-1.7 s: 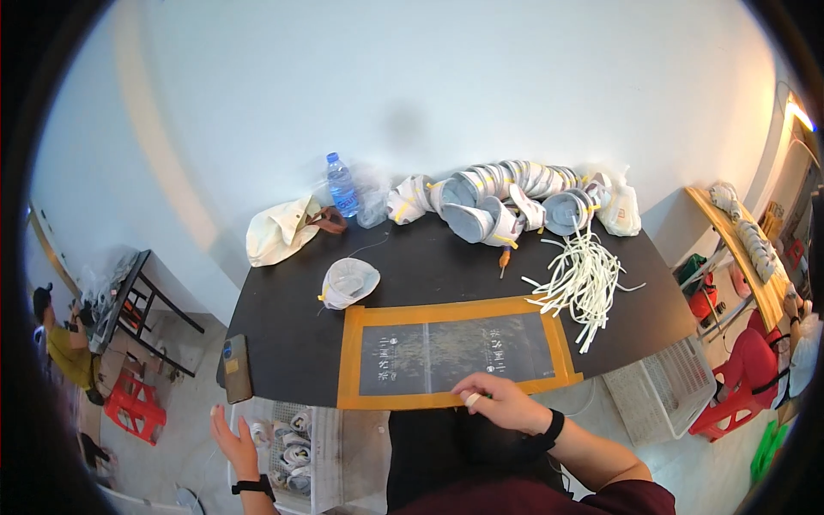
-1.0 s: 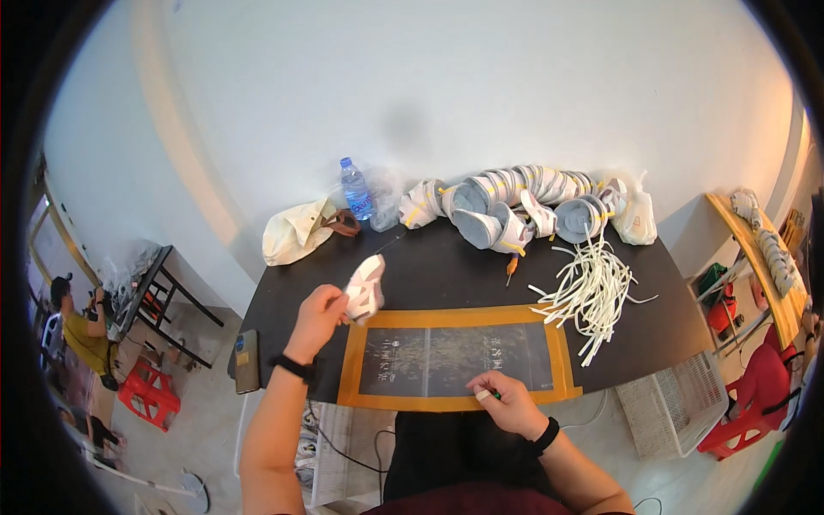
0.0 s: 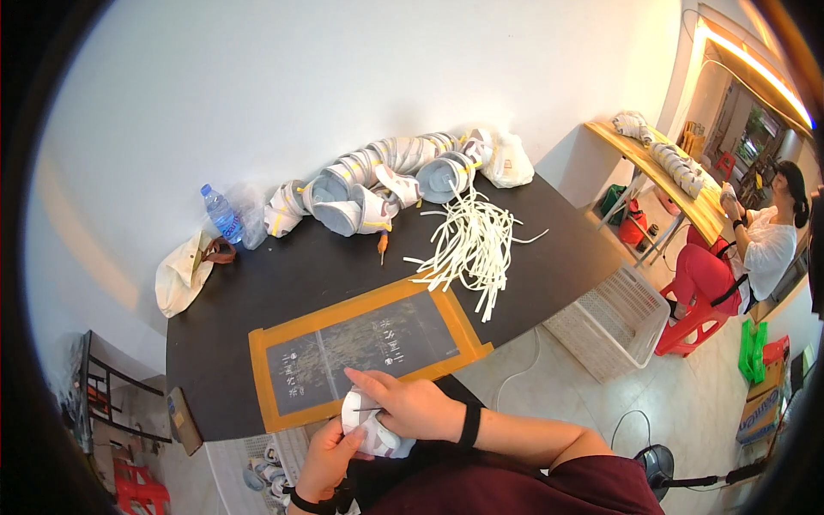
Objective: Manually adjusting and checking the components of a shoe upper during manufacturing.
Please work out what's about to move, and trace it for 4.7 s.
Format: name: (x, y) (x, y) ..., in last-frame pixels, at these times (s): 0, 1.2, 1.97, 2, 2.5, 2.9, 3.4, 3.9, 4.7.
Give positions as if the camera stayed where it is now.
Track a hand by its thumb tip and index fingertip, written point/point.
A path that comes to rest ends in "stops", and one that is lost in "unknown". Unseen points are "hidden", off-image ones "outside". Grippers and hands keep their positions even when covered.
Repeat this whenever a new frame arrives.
white and pink shoe upper: (373, 424) (341, 374) (341, 379) (340, 378) (331, 369) (333, 369) (333, 358) (340, 358) (341, 355)
green-handled lacing awl: (371, 409) (380, 367) (376, 373) (375, 372) hidden hidden hidden hidden hidden
white shoelace: hidden (391, 336) (397, 341) (396, 340) (395, 360) (393, 357) (385, 330) hidden hidden
left hand: (363, 434)/(367, 423) (339, 388)/(341, 381) (351, 396)/(345, 386) (350, 395)/(345, 385) (338, 388)/(335, 383) (338, 386)/(333, 380) (331, 367)/(332, 362) (334, 364)/(335, 366) (337, 367)/(337, 367)
right hand: (378, 413)/(355, 374) (366, 380)/(365, 377) (365, 384)/(363, 378) (364, 383)/(363, 377) (363, 388)/(359, 385) (365, 389)/(353, 378) (336, 366)/(338, 358) (348, 361)/(346, 356) (350, 367)/(345, 357)

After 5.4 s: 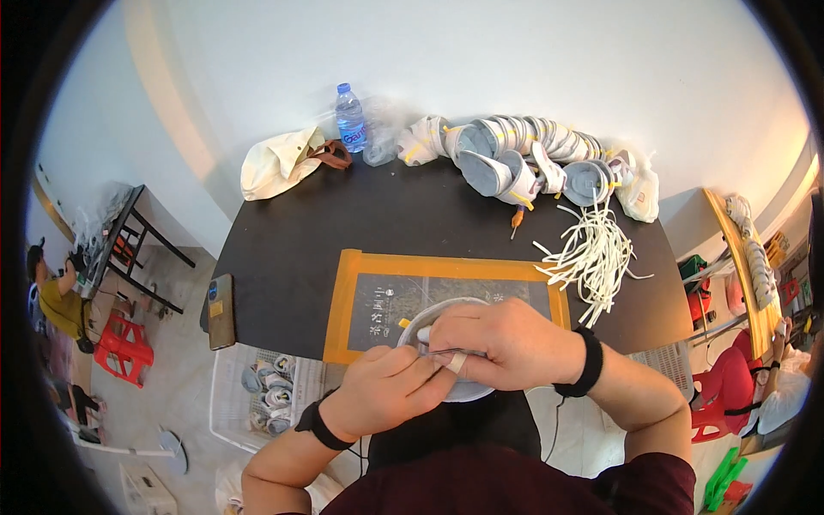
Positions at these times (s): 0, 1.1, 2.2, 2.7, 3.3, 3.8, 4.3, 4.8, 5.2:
white and pink shoe upper: (444, 345) (451, 396) (443, 393) (444, 400) (437, 373) (439, 369) (424, 382) (424, 380) (423, 370)
green-handled lacing awl: hidden hidden hidden (480, 400) hidden hidden hidden (513, 379) hidden
white shoelace: (444, 351) (459, 379) (441, 410) (441, 419) (401, 366) (432, 402) (442, 395) (442, 378) (434, 364)
left hand: (430, 381)/(450, 371) (424, 432)/(436, 427) (431, 431)/(443, 429) (435, 435)/(447, 430) (414, 406)/(422, 387) (432, 410)/(428, 393) (408, 396)/(417, 382) (397, 383)/(411, 371) (402, 374)/(411, 363)
right hand: (457, 362)/(444, 353) (476, 354)/(480, 344) (472, 410)/(449, 401) (458, 404)/(457, 400) (509, 393)/(493, 383) (453, 413)/(442, 381) (463, 404)/(462, 404) (484, 381)/(481, 373) (478, 400)/(475, 390)

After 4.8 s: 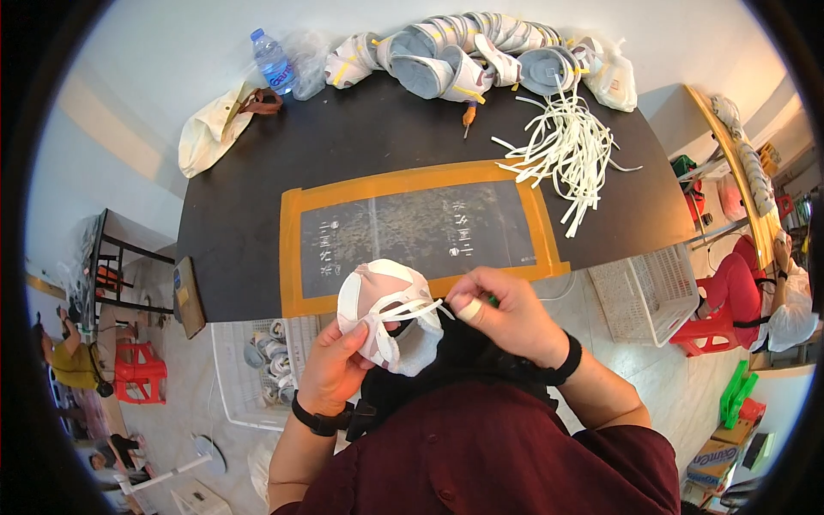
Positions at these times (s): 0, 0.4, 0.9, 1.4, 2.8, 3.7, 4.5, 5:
white and pink shoe upper: (389, 315) (386, 304) (413, 318) (411, 324) (409, 325) (388, 338) (390, 356) (362, 290)
green-handled lacing awl: (491, 300) hidden hidden hidden hidden (472, 318) hidden hidden
white shoelace: (407, 310) (398, 294) (435, 316) (439, 318) (435, 320) (406, 336) (409, 356) (416, 293)
left hand: (359, 324)/(373, 307) (363, 313)/(372, 298) (403, 341)/(406, 322) (401, 350)/(405, 339) (392, 352)/(394, 338) (356, 353)/(351, 310) (353, 341)/(372, 317) (397, 318)/(375, 279)
right hand: (455, 306)/(451, 297) (449, 331)/(443, 320) (424, 333)/(413, 333) (413, 331)/(399, 331) (403, 336)/(394, 326) (445, 330)/(439, 331) (422, 336)/(411, 327) (404, 280)/(391, 261)

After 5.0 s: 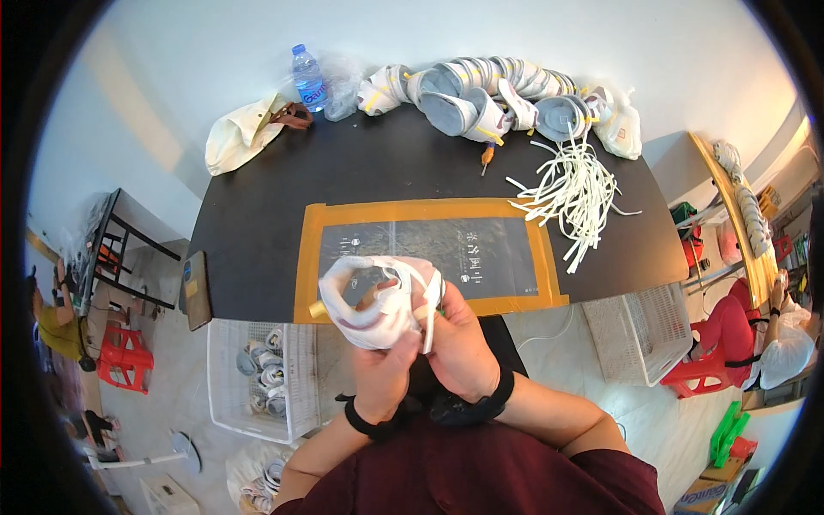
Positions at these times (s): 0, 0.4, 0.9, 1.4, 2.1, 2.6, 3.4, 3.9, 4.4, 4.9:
white and pink shoe upper: (380, 301) (393, 310) (411, 325) (405, 312) (400, 310) (400, 311) (383, 321) (391, 347) (394, 354) (399, 361)
green-handled lacing awl: hidden hidden (459, 317) (480, 293) (446, 304) (447, 299) (530, 312) (459, 347) (458, 361) (456, 372)
white shoelace: (430, 309) (393, 328) (423, 309) (435, 305) (416, 297) (420, 293) (446, 338) (418, 368) (400, 377) (398, 385)
left hand: (411, 330)/(393, 292) (369, 321)/(380, 291) (390, 322)/(403, 289) (393, 327)/(398, 289) (389, 323)/(394, 290) (391, 323)/(395, 286) (362, 343)/(378, 313) (374, 366)/(398, 336) (388, 369)/(397, 333) (392, 364)/(405, 333)
right hand: (420, 296)/(409, 279) (455, 337)/(450, 322) (435, 327)/(430, 318) (453, 298)/(443, 283) (415, 314)/(411, 303) (416, 313)/(417, 310) (546, 300)/(522, 313) (431, 366)/(434, 360) (439, 385)/(437, 379) (441, 403)/(440, 397)

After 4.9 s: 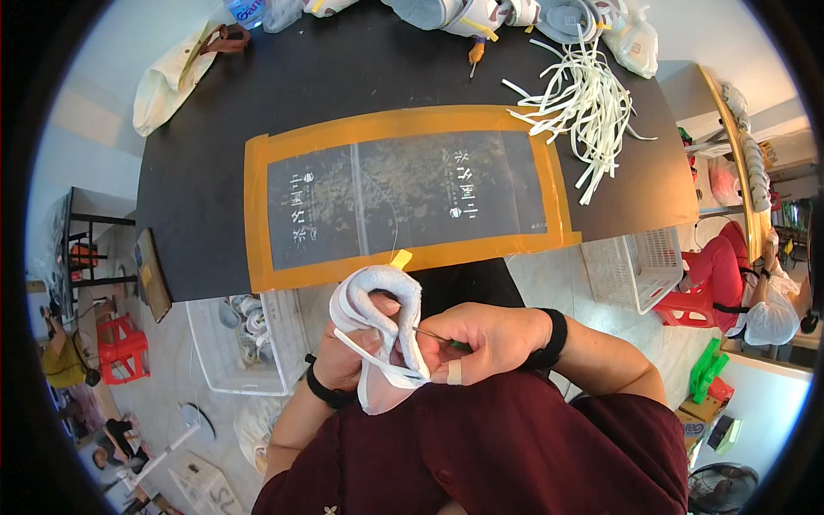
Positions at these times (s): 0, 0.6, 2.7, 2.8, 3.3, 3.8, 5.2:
white and pink shoe upper: (381, 335) (334, 278) (362, 280) (361, 280) (359, 278) (334, 218) (375, 195)
green-handled lacing awl: (452, 342) (425, 289) (438, 288) (440, 288) (435, 284) hidden hidden
white shoelace: (384, 366) (347, 277) (401, 292) (398, 290) (394, 280) (395, 223) hidden
left hand: (373, 341)/(384, 293) (313, 279)/(302, 231) (369, 297)/(365, 257) (377, 309)/(366, 265) (381, 306)/(371, 269) (366, 254)/(352, 222) (390, 226)/(384, 216)
right hand: (438, 383)/(436, 375) (392, 309)/(402, 306) (395, 295)/(399, 287) (397, 295)/(399, 286) (396, 290)/(399, 279) (435, 255)/(432, 243) (401, 216)/(413, 210)

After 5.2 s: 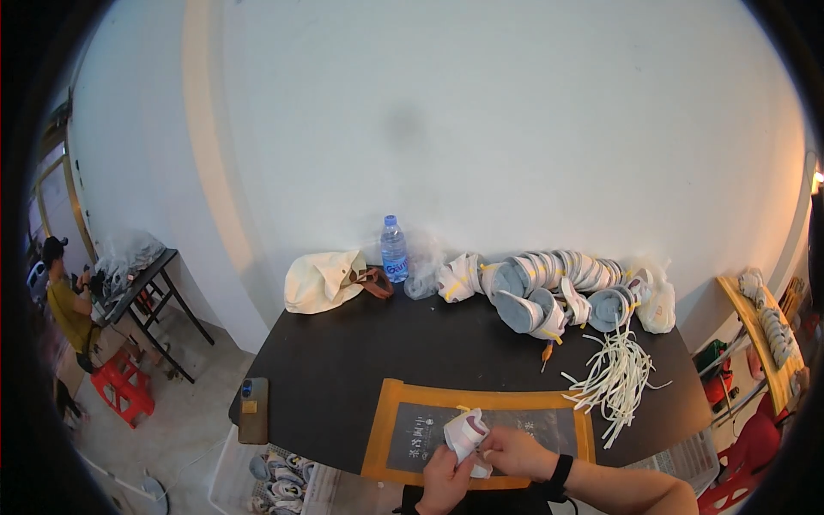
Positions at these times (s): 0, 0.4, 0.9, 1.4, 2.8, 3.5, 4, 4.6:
white and pink shoe upper: (466, 439) (469, 436) (468, 438) (465, 437) (465, 479) (466, 475) (467, 473) (459, 477)
white shoelace: hidden hidden hidden hidden (480, 498) (474, 488) (474, 485) (466, 488)
left hand: (472, 460)/(469, 453) (469, 460)/(469, 454) (469, 463)/(469, 460) (470, 466)/(469, 460) (456, 483)/(456, 460) (460, 481)/(459, 458) (459, 478)/(455, 457) (440, 478)/(444, 454)
right hand: (480, 455)/(488, 452) (481, 456)/(482, 455) (485, 462)/(485, 458) (476, 461)/(479, 457) (491, 469)/(493, 461) (479, 478)/(477, 470) (481, 479)/(474, 471) (485, 464)/(486, 473)

